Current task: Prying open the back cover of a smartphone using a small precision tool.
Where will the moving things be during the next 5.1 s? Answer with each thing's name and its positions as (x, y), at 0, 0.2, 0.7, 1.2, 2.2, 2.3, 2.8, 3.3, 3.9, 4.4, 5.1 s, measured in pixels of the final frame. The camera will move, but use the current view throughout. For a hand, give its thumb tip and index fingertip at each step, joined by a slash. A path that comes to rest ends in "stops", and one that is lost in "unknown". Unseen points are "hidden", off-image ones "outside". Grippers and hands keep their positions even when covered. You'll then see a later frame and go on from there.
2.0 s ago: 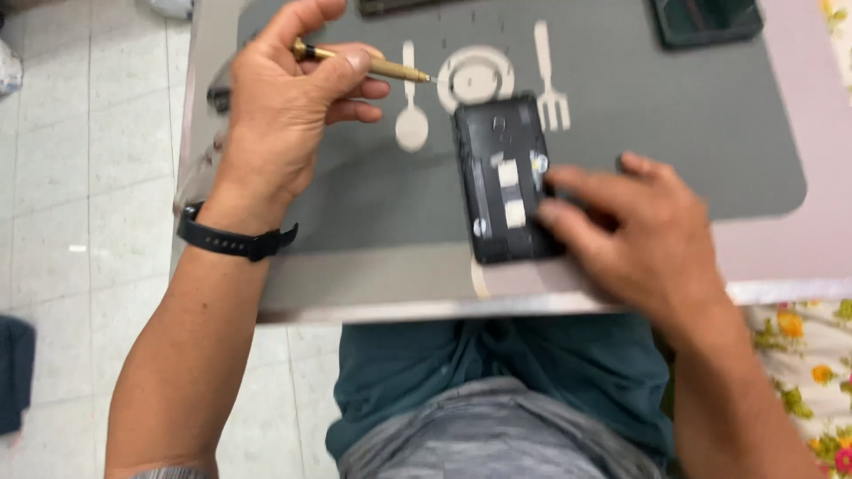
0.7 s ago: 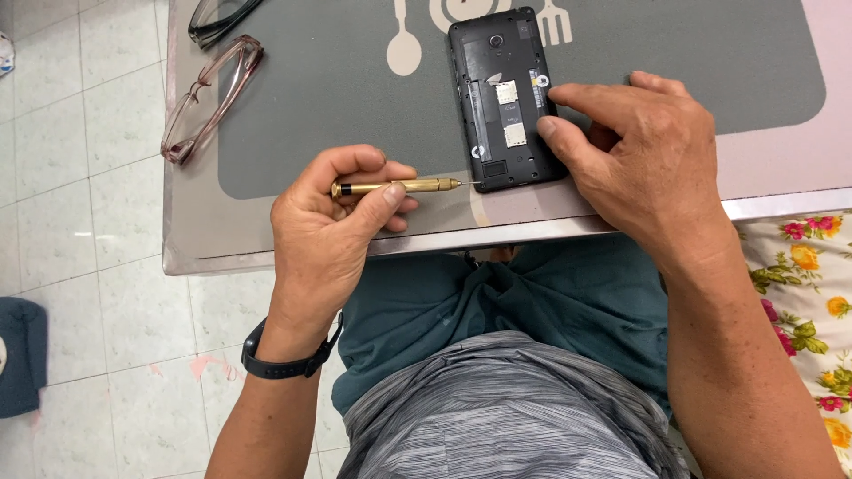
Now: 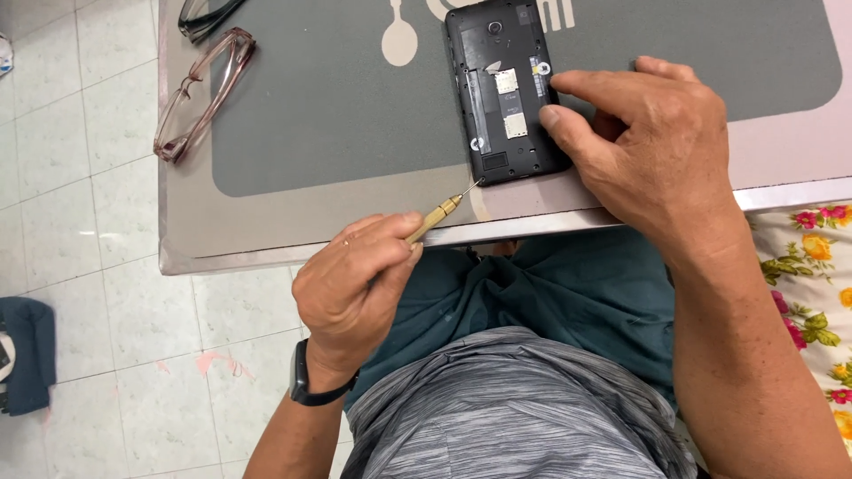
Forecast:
gold precision screwdriver: (421, 228) (423, 226) (428, 227) (429, 228) (433, 230) (434, 230) (432, 230) (437, 222) (442, 191) (445, 136) hidden
left hand: (416, 245)/(411, 249) (418, 241)/(413, 245) (422, 243)/(420, 248) (424, 245)/(422, 252) (430, 254)/(430, 257) (431, 253)/(432, 259) (426, 251)/(423, 256) (425, 242)/(425, 246) (432, 188)/(453, 173) (478, 128)/(502, 83) (525, 118)/(516, 83)

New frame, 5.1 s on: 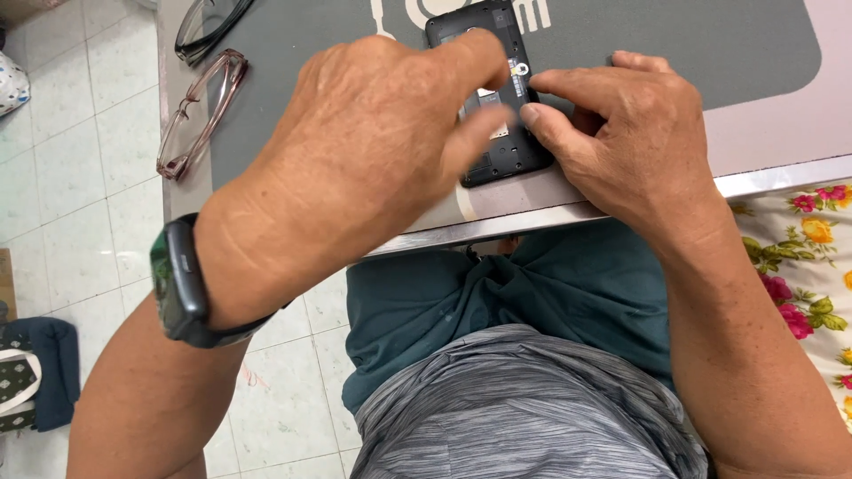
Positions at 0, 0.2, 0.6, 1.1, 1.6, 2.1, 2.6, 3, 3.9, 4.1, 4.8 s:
left hand: (495, 115)/(484, 82) (460, 124)/(491, 82) (460, 150)/(519, 105) (478, 139)/(501, 78) (458, 143)/(499, 96) (452, 153)/(512, 92) (462, 143)/(515, 113) (483, 120)/(471, 85) (468, 149)/(531, 98) (447, 138)/(493, 70) (482, 125)/(482, 56)
right hand: (537, 105)/(536, 82) (534, 106)/(537, 82) (539, 106)/(533, 85) (537, 104)/(536, 83) (536, 103)/(537, 82) (537, 104)/(536, 82) (534, 102)/(537, 85) (537, 102)/(536, 82) (530, 102)/(536, 88) (539, 103)/(537, 83) (557, 85)/(539, 83)

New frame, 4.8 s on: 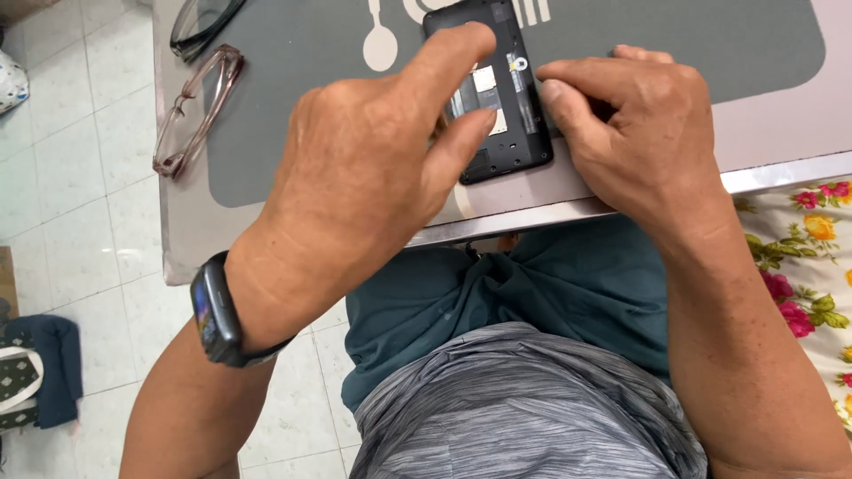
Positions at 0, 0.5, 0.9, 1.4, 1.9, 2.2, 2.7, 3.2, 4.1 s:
gold precision screwdriver: (441, 124) (435, 121) (431, 118) hidden hidden hidden (447, 141) hidden hidden
left hand: (480, 121)/(479, 51) (464, 118)/(477, 69) (473, 107)/(457, 63) (463, 135)/(538, 82) (446, 130)/(501, 54) (465, 114)/(449, 103) (473, 154)/(472, 105) (439, 147)/(471, 120) (438, 125)/(489, 90)
right hand: (556, 81)/(538, 79) (519, 119)/(534, 79) (519, 120)/(536, 80) (520, 118)/(532, 86) (519, 121)/(536, 80) (524, 116)/(534, 81) (530, 105)/(537, 81) stops

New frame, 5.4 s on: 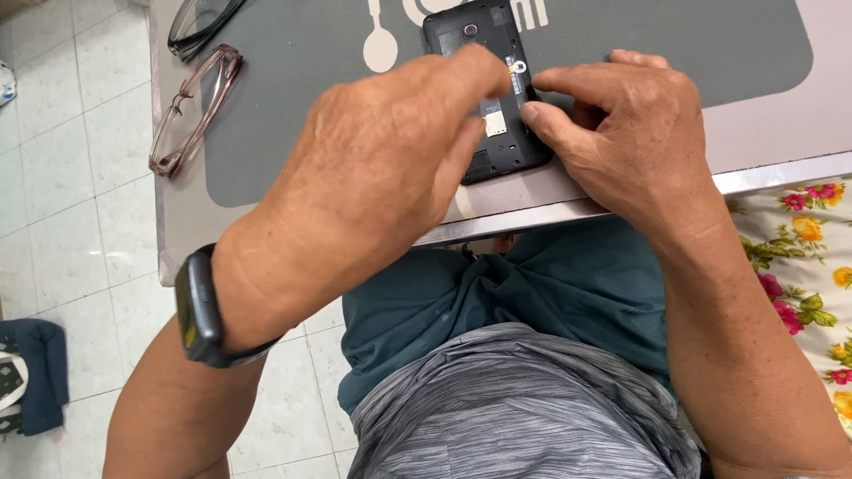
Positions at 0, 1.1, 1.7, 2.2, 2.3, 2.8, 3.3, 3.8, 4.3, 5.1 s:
gold precision screwdriver: hidden hidden hidden (464, 148) (464, 148) (461, 148) (441, 125) (430, 128) (434, 132) (451, 142)
left hand: (465, 130)/(489, 95) (488, 122)/(446, 138) (468, 120)/(460, 95) (453, 160)/(519, 102) (461, 146)/(506, 105) (449, 157)/(516, 108) (448, 143)/(491, 64) (459, 124)/(480, 66) (471, 134)/(474, 71) (475, 155)/(499, 83)
right hand: (533, 102)/(534, 82) (533, 102)/(534, 83) (537, 98)/(534, 86) (583, 75)/(569, 100) (583, 75)/(572, 101) (562, 86)/(555, 97) (561, 84)/(552, 91) (564, 84)/(550, 93) (560, 82)/(550, 95) (524, 105)/(549, 90)

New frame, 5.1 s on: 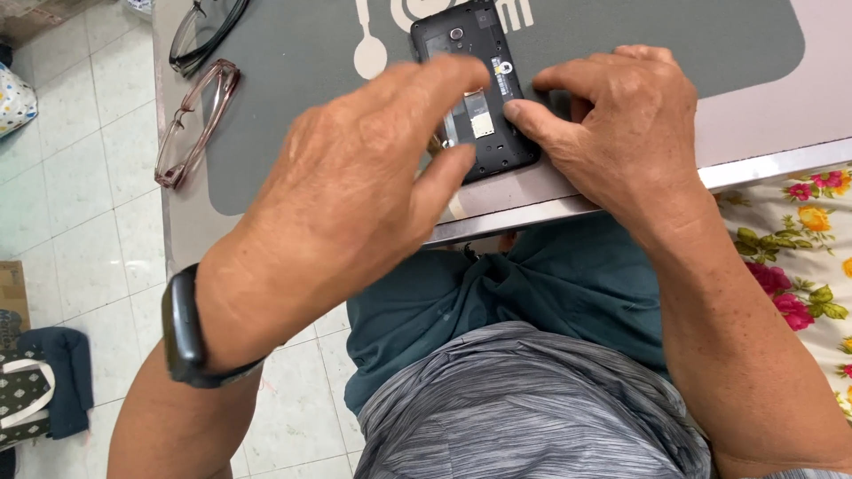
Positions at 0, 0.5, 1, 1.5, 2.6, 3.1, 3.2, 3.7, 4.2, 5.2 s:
left hand: (459, 156)/(477, 85) (428, 144)/(480, 99) (457, 148)/(482, 76) (455, 140)/(465, 88) (434, 146)/(501, 87) (460, 139)/(460, 96) (440, 137)/(464, 100) (459, 153)/(436, 122) (432, 140)/(442, 130) (461, 141)/(446, 107)
right hand: (513, 104)/(538, 88) (519, 99)/(540, 90) (520, 100)/(538, 93) (520, 97)/(538, 97) (524, 98)/(539, 101) (525, 99)/(538, 98) (528, 97)/(538, 99) stops

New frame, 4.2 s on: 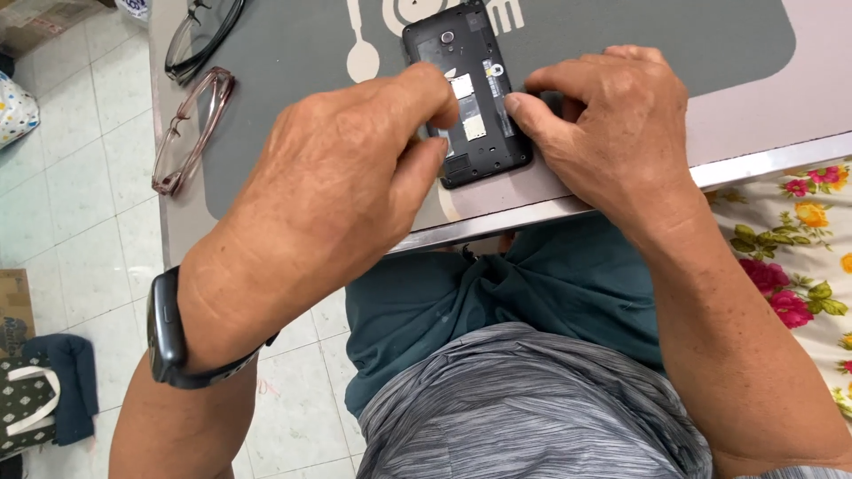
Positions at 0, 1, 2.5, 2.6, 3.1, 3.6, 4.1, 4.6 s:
gold precision screwdriver: (412, 141) (414, 137) hidden (432, 152) (431, 156) (424, 152) (421, 146) (417, 141)
left hand: (421, 143)/(432, 132) (451, 142)/(435, 109) (421, 150)/(468, 91) (426, 161)/(495, 96) (412, 174)/(488, 85) (420, 161)/(477, 85) (439, 142)/(439, 86) (417, 140)/(441, 112)

